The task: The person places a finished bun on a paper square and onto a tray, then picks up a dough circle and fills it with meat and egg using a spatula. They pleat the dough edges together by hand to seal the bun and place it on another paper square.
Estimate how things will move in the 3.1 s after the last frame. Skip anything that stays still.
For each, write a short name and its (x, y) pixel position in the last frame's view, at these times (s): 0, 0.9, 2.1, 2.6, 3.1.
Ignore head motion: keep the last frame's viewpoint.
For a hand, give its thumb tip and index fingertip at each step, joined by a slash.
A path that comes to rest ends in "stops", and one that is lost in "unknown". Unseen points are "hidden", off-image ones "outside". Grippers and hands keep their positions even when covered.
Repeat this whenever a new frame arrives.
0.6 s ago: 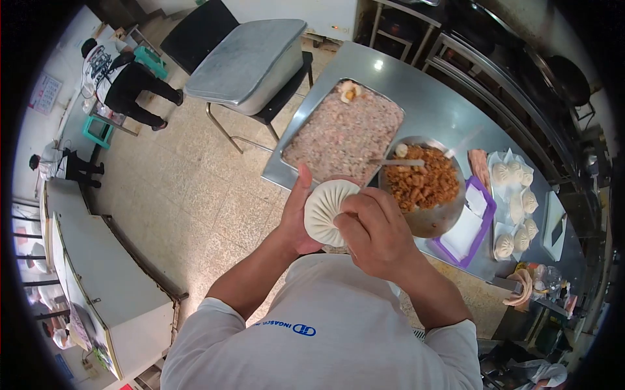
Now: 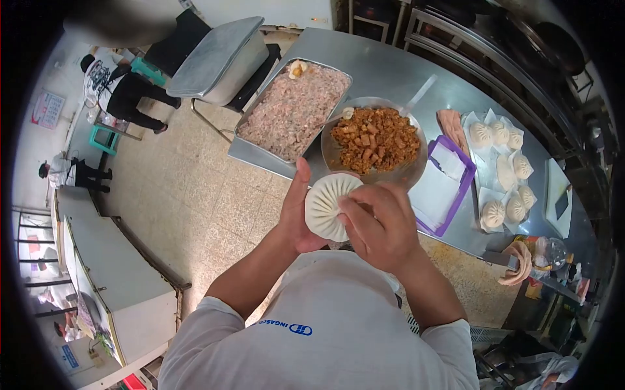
white pleated bun: (334, 207) (301, 147) (449, 228) (496, 249) (495, 238)
left hand: (296, 157)/(358, 174) (268, 110)/(324, 120) (436, 222)/(441, 195) (437, 183)/(440, 172) (442, 166)/(442, 164)
right hand: (350, 216)/(352, 202) (313, 151)/(316, 138) (475, 233)/(455, 199) (512, 252)/(495, 229) (512, 240)/(496, 218)

